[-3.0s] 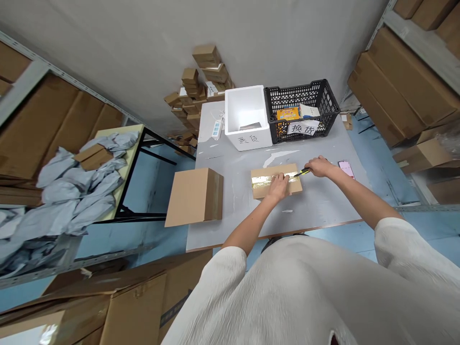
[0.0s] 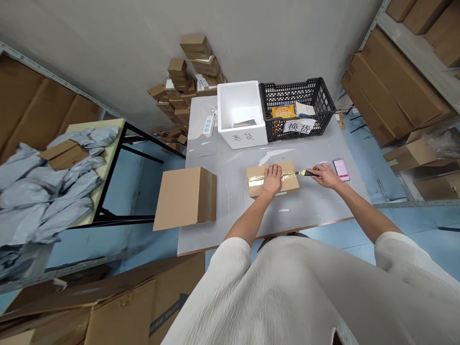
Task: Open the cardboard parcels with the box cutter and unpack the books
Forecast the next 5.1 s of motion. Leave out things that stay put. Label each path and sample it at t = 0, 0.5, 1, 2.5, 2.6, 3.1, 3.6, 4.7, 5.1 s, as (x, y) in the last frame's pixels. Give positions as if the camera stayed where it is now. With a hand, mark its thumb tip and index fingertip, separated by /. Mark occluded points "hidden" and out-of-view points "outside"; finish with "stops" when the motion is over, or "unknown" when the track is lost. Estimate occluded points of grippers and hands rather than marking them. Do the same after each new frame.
black and yellow box cutter: (308, 172) (301, 162) (280, 163) (294, 168) (293, 173) (300, 169) (301, 169) (307, 173) (302, 178)
left hand: (280, 177)/(281, 166) (281, 179)/(280, 168) (272, 190)/(273, 181) (267, 196)/(276, 172) (267, 195)/(275, 172) (284, 190)/(281, 175) (282, 193)/(282, 179) (277, 180)/(278, 169) (276, 179)/(274, 163)
right hand: (311, 177)/(306, 171) (303, 166)/(301, 159) (283, 167)/(280, 162) (289, 170)/(291, 170) (288, 173)/(291, 172) (300, 170)/(302, 171) (304, 170)/(301, 169) (304, 174)/(306, 175) (305, 181)/(299, 175)

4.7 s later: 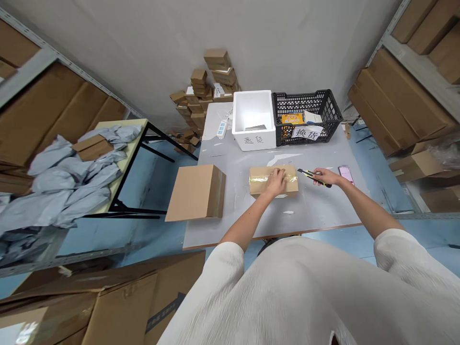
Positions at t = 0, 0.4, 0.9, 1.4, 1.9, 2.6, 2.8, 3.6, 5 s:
small taped cardboard parcel with white label: (274, 180) (274, 181) (273, 180) (273, 180) (273, 180) (274, 181) (274, 180) (282, 182) (285, 182)
black and yellow box cutter: (313, 176) (308, 180) (307, 181) (306, 180) (313, 175) (304, 177) (301, 177) (310, 174) (308, 181)
left hand: (284, 181)/(286, 171) (282, 181)/(282, 165) (282, 177)/(281, 167) (282, 176)/(281, 167) (282, 179)/(280, 168) (267, 195)/(257, 176) (267, 192)/(257, 175) (270, 192)/(261, 173) unknown
right hand: (310, 177)/(312, 178) (311, 183)/(305, 178) (309, 183)/(304, 178) (308, 184)/(303, 177) (314, 180)/(313, 173) (302, 181)/(302, 179) (298, 180)/(299, 178) (307, 174)/(308, 174) (305, 181)/(307, 181)

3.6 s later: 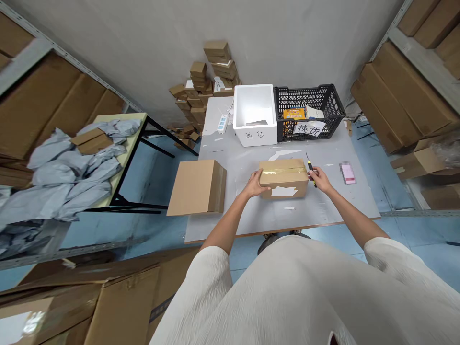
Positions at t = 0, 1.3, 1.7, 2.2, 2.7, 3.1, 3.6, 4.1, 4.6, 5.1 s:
small taped cardboard parcel with white label: (283, 178) (286, 178) (286, 180) (285, 175) (283, 160) (282, 162) (283, 177) stops
black and yellow box cutter: (311, 171) (309, 177) (309, 177) (313, 169) (307, 167) (306, 167) (310, 180) (283, 173) (274, 175) (274, 174)
right hand: (309, 170)/(309, 170) (307, 177)/(308, 177) (307, 181)/(308, 180) (311, 165)/(312, 165) (303, 164)/(303, 163) (302, 165)/(304, 165) (307, 181)/(308, 180) (285, 173)/(284, 174) (275, 175)/(278, 178) (276, 175)/(279, 177)

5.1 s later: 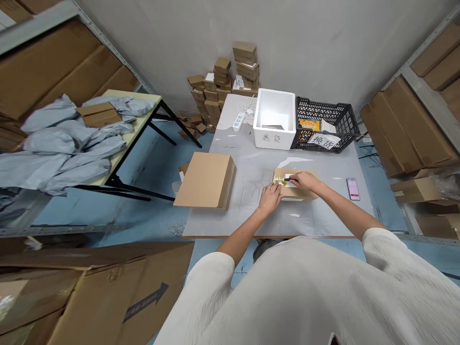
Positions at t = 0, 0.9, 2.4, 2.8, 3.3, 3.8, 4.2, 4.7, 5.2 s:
black and yellow box cutter: (287, 179) (293, 179) (318, 183) (332, 185) (329, 184) (320, 183) (320, 186) stops
left hand: (281, 194)/(282, 186) (281, 194)/(282, 185) (301, 198)/(302, 185) (299, 199)/(301, 185) (298, 199)/(300, 187) stops
right hand: (291, 180)/(292, 182) (296, 180)/(296, 182) (320, 184)/(319, 186) (335, 186)/(333, 188) (332, 188)/(332, 189) (326, 183)/(322, 184) (324, 187)/(326, 191) (324, 191)/(324, 194) (325, 191)/(324, 194)

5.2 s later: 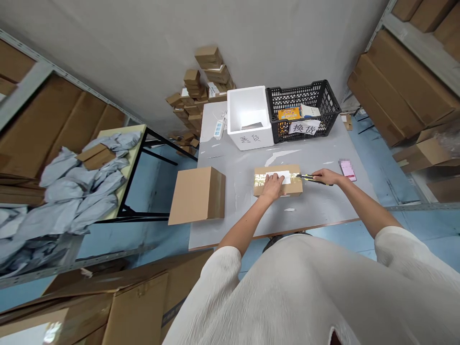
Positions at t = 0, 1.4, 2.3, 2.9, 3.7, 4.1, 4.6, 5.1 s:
black and yellow box cutter: (308, 177) (309, 178) (310, 177) (313, 176) (292, 166) (288, 169) (284, 175) (289, 166)
left hand: (284, 194)/(284, 180) (289, 176)/(290, 165) (289, 176)/(290, 166) (289, 176)/(289, 167) (281, 196)/(279, 180) (265, 189)/(269, 182) (281, 184)/(269, 172) (283, 198)/(279, 175)
right hand: (311, 181)/(313, 183) (312, 182)/(308, 176) (314, 181)/(310, 175) (316, 179)/(312, 173) (293, 170)/(291, 166) (290, 173)/(290, 170) (285, 179)/(287, 178) (289, 170)/(291, 169)

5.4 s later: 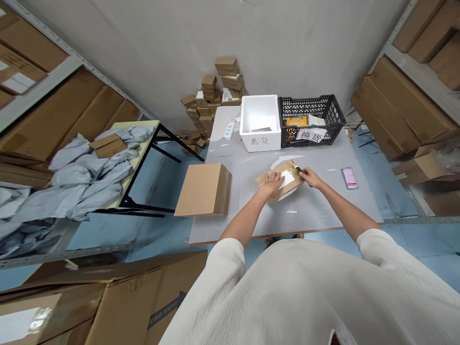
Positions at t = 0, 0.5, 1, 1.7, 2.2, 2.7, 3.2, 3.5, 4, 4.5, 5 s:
black and yellow box cutter: (300, 172) (305, 179) (310, 177) (307, 177) (316, 181) (309, 182) (308, 182) (319, 176) (319, 182) (319, 186) (318, 180)
left hand: (280, 198)/(286, 179) (284, 194)/(287, 180) (287, 196)/(289, 183) (287, 196)/(289, 184) (290, 192)/(289, 180) (286, 182)/(288, 168) (287, 180)/(287, 169) (287, 180)/(288, 169) (285, 186)/(286, 179) (283, 188)/(285, 179) (268, 186)/(269, 177)
right hand: (298, 173)/(300, 174) (302, 178)/(304, 180) (312, 180)/(312, 181) (310, 178)/(307, 180) (313, 183)/(316, 184) (311, 186)/(306, 181) (310, 186)/(305, 180) (320, 180)/(318, 174) (320, 187)/(321, 184) (317, 193)/(321, 190) (294, 180)/(290, 170)

